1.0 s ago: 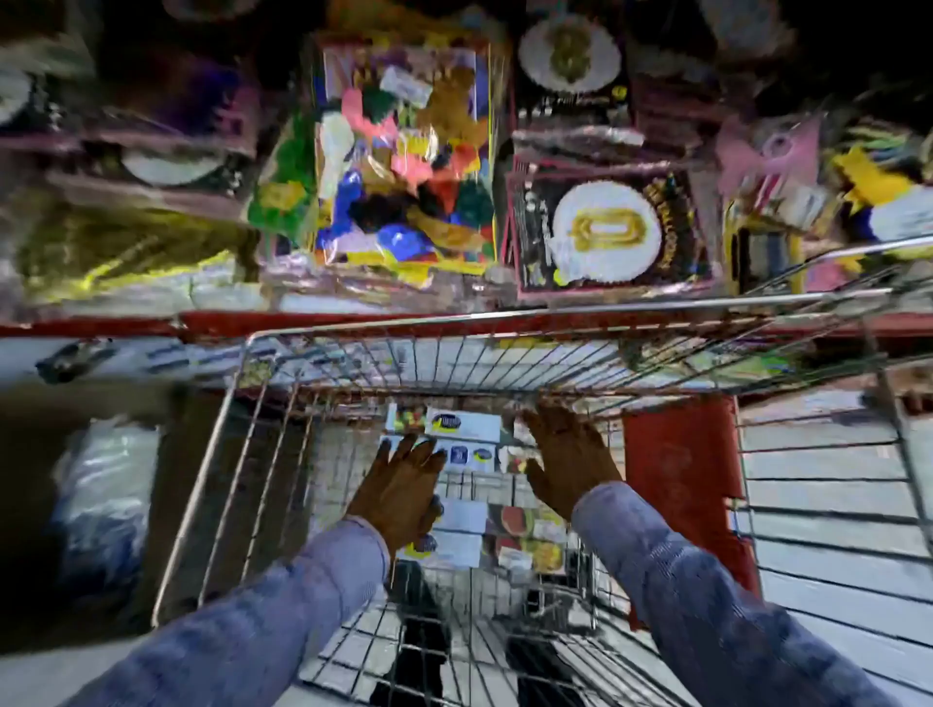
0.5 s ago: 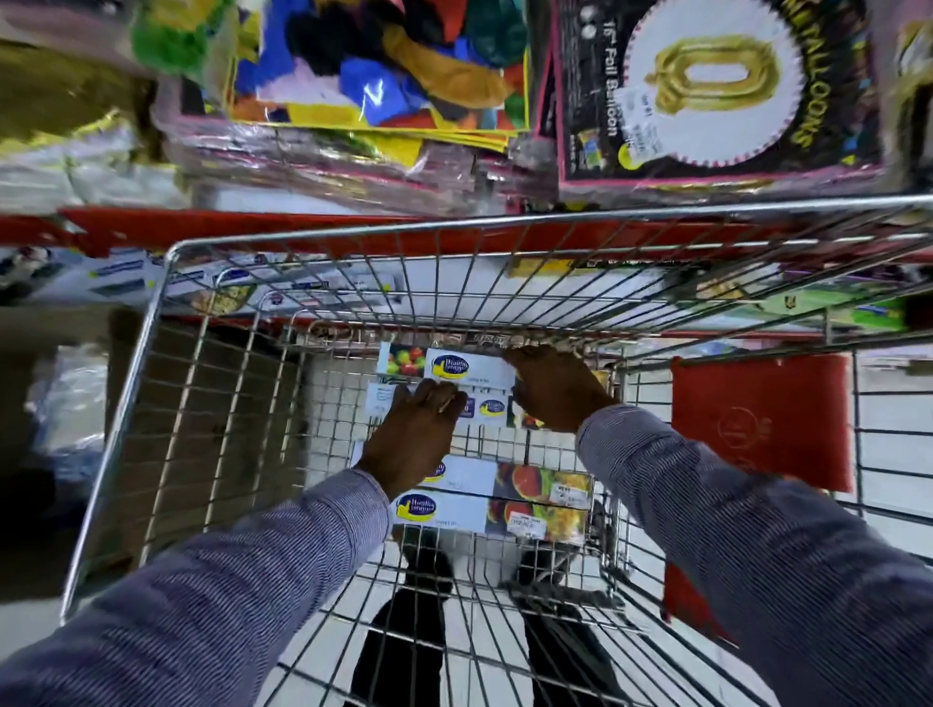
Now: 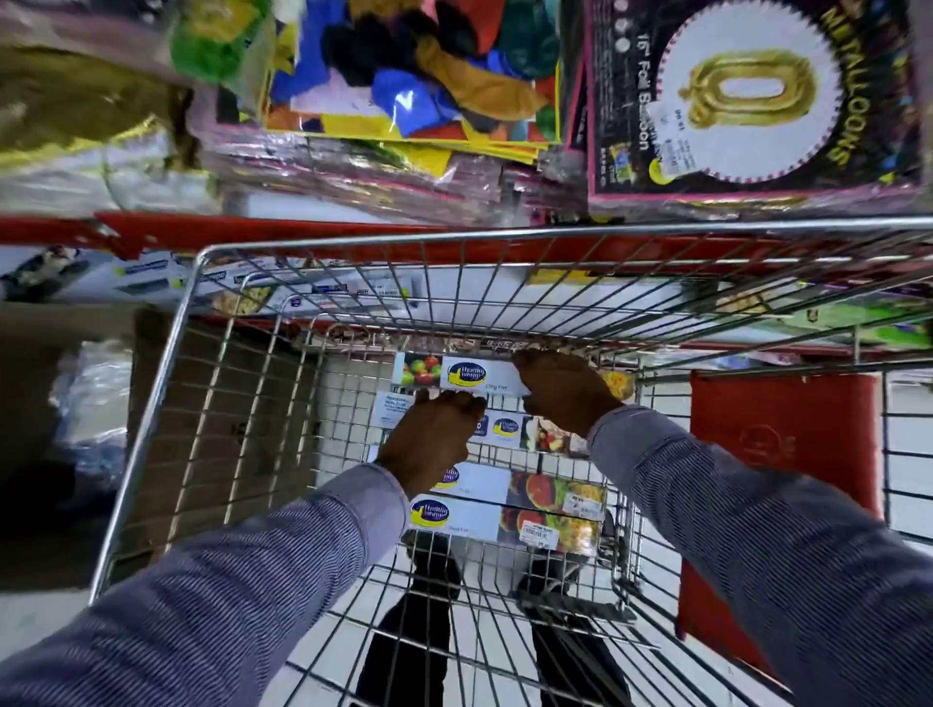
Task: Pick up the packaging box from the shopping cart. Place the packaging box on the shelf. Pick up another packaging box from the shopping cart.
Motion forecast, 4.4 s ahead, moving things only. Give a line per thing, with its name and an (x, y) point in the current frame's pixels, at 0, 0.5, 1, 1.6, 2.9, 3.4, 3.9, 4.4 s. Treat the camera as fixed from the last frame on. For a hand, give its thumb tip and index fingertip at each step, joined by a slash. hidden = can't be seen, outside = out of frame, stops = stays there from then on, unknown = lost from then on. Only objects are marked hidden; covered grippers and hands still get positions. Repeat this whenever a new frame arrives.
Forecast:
light blue cling film box: (510, 378) (533, 262) hidden hidden hidden hidden hidden hidden
light blue cling film box: (488, 427) (521, 425) hidden hidden hidden hidden hidden hidden
left hand: (452, 437)/(476, 391) (458, 545)/(470, 381) unknown
right hand: (532, 399)/(523, 349) (621, 314)/(599, 206) unknown

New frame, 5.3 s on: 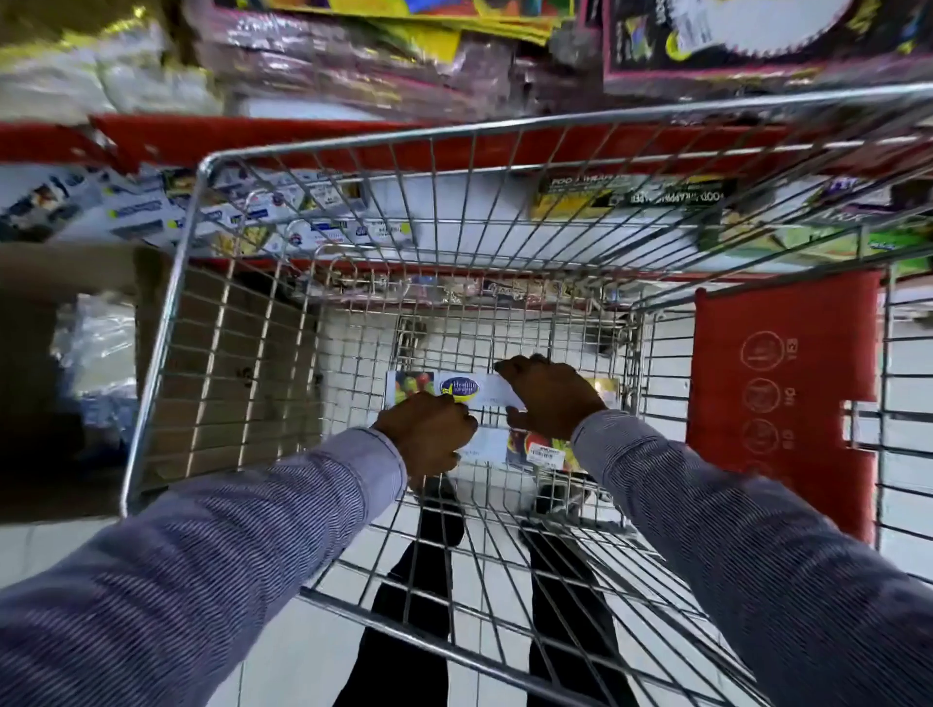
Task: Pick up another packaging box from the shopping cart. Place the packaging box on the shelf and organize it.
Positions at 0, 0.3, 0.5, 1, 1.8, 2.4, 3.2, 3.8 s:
light blue cling film box: (500, 391) (518, 368) (527, 317) hidden hidden hidden hidden hidden
light blue cling film box: (493, 446) (487, 445) (485, 429) hidden hidden hidden hidden hidden
left hand: (452, 447)/(451, 431) (454, 436)/(464, 427) (464, 439)/(476, 405) unknown
right hand: (512, 416)/(502, 366) (532, 383)/(520, 340) (539, 346)/(528, 289) unknown

